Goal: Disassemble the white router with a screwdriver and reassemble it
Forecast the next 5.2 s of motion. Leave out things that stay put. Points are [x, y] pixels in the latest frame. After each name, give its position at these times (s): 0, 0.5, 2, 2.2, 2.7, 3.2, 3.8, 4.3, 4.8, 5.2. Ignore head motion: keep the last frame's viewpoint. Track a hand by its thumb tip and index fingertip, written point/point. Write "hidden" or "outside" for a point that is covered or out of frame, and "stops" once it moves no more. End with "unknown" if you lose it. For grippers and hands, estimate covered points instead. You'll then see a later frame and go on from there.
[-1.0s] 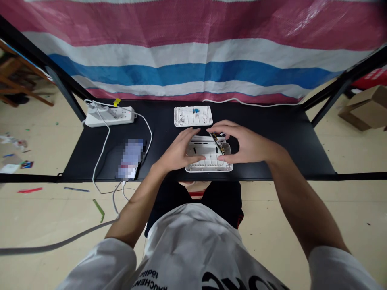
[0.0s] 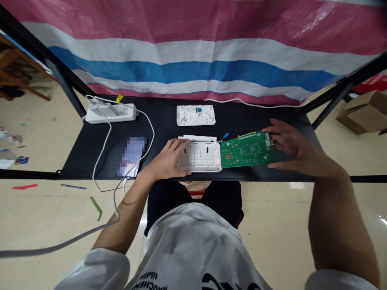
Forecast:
green circuit board: [247, 150] [242, 157] [244, 157] [249, 153] [198, 154] [195, 160] [201, 158] stops
white router body with antennas: [200, 155] [198, 155] [198, 156] [199, 155] [187, 157] [202, 147] [204, 155] stops
left hand: [190, 174]/[194, 141] [189, 173]/[191, 141] [189, 173]/[180, 138] [190, 173]/[180, 137] [195, 174]/[182, 137] [192, 178]/[183, 139] [186, 160]/[187, 153] [188, 158]/[190, 154] [189, 163]/[191, 152] [187, 162]/[188, 152]
right hand: [269, 167]/[272, 120] [262, 171]/[259, 141] [264, 171]/[267, 140] [269, 169]/[277, 132] [194, 171]/[181, 137] [188, 167]/[178, 149] [244, 152]/[240, 150] [236, 149]/[232, 149] [218, 165]/[215, 154] [215, 167]/[214, 156]

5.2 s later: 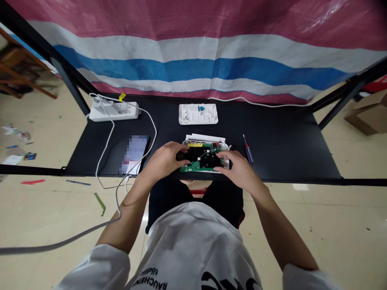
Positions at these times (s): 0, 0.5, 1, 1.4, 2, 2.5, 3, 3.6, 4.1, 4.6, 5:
left hand: [189, 161]/[189, 151] [191, 158]/[192, 149] [193, 158]/[193, 151] [192, 156]/[191, 152] [189, 154]/[189, 154] [189, 154]/[187, 156] [188, 153]/[188, 155] [185, 152]/[187, 155] [186, 152]/[186, 159] [188, 153]/[193, 136] [188, 152]/[191, 137]
right hand: [217, 167]/[216, 156] [220, 165]/[228, 164] [221, 167]/[232, 168] [220, 165]/[233, 167] [218, 163]/[229, 168] [219, 162]/[231, 168] [216, 160]/[228, 166] [220, 159]/[229, 164] [217, 159]/[223, 162] [217, 160]/[214, 134] [217, 158]/[217, 139]

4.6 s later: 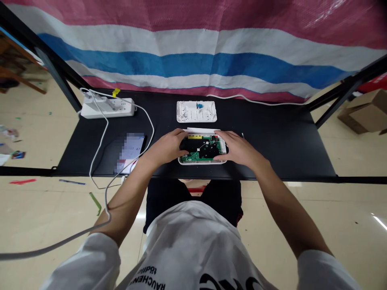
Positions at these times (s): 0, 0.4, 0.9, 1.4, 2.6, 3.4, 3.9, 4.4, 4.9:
white router cover with label: [197, 111] [197, 111] [197, 111] [197, 111] [198, 112] [195, 115] [192, 126] [198, 131] [202, 128]
blue fiber connector: hidden hidden hidden hidden [228, 151] [234, 146] [222, 150] [214, 142] [212, 120]
left hand: [186, 152]/[191, 134] [186, 151]/[189, 135] [187, 151]/[192, 134] [187, 150]/[192, 134] [199, 107]/[200, 102] [198, 117]/[199, 108] [193, 127]/[193, 114] [201, 130]/[203, 121] [207, 127]/[208, 118]
right hand: [215, 158]/[212, 133] [216, 157]/[215, 137] [217, 152]/[214, 137] [216, 149]/[214, 136] [229, 155]/[227, 150] [233, 148]/[237, 146] [222, 152]/[221, 148] [212, 145]/[210, 140] [212, 124]/[207, 118]

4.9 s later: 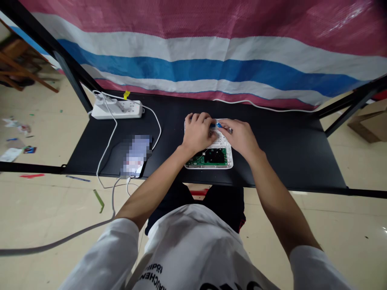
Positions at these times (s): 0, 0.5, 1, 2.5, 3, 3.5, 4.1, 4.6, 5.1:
white router cover with label: [209, 133] [212, 129] [213, 129] [214, 135] [214, 134] [213, 135] [214, 135] [213, 135] [204, 144]
left hand: [213, 132]/[215, 123] [217, 122]/[218, 120] [216, 123]/[220, 120] [215, 130]/[219, 126] [215, 130]/[219, 127] [216, 129]/[219, 128] [216, 129]/[219, 126] [218, 129]/[220, 129] [212, 156]/[213, 159]
right hand: [219, 129]/[214, 123] [223, 129]/[221, 125] [225, 130]/[220, 129] [225, 128]/[221, 128] [227, 131]/[221, 130] [227, 131]/[223, 132] [227, 132]/[223, 130] [226, 132]/[223, 131] [231, 153]/[229, 132]

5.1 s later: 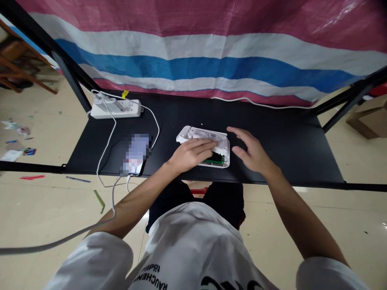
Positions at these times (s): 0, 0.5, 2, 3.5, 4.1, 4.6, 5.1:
white router cover with label: [203, 141] [205, 150] [207, 151] [205, 151] [205, 151] [212, 153] [209, 153]
left hand: [211, 152]/[212, 155] [209, 168]/[217, 163] [203, 168]/[200, 136] [220, 169]/[221, 141] [217, 168]/[221, 138] [204, 147]/[200, 130] [206, 149]/[206, 134]
right hand: [230, 149]/[228, 128] [220, 165]/[219, 136] [214, 168]/[220, 137] [224, 143]/[221, 138] [222, 141]/[224, 138] [226, 137]/[224, 139] [220, 139]/[228, 136]

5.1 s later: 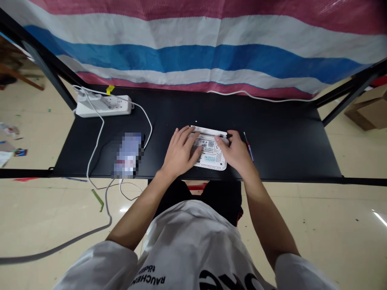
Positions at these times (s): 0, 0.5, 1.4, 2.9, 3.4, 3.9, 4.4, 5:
white router body with antennas: [204, 151] [203, 151] [203, 151] [200, 149] [214, 142] [217, 147] [214, 149] [219, 147]
white router cover with label: [204, 151] [203, 151] [203, 150] [200, 149] [216, 142] [214, 157] [212, 161] [215, 161]
left hand: [200, 148]/[201, 133] [204, 152]/[205, 134] [205, 145]/[200, 137] [210, 169]/[217, 139] [225, 161]/[214, 127] [213, 154]/[208, 132] [217, 157]/[211, 138] [221, 160]/[216, 138]
right hand: [215, 137]/[224, 133] [209, 138]/[222, 132] [209, 134]/[209, 132] [232, 165]/[230, 151] [223, 150]/[222, 143] [236, 158]/[231, 142] [232, 157]/[226, 144] [221, 159]/[225, 141]

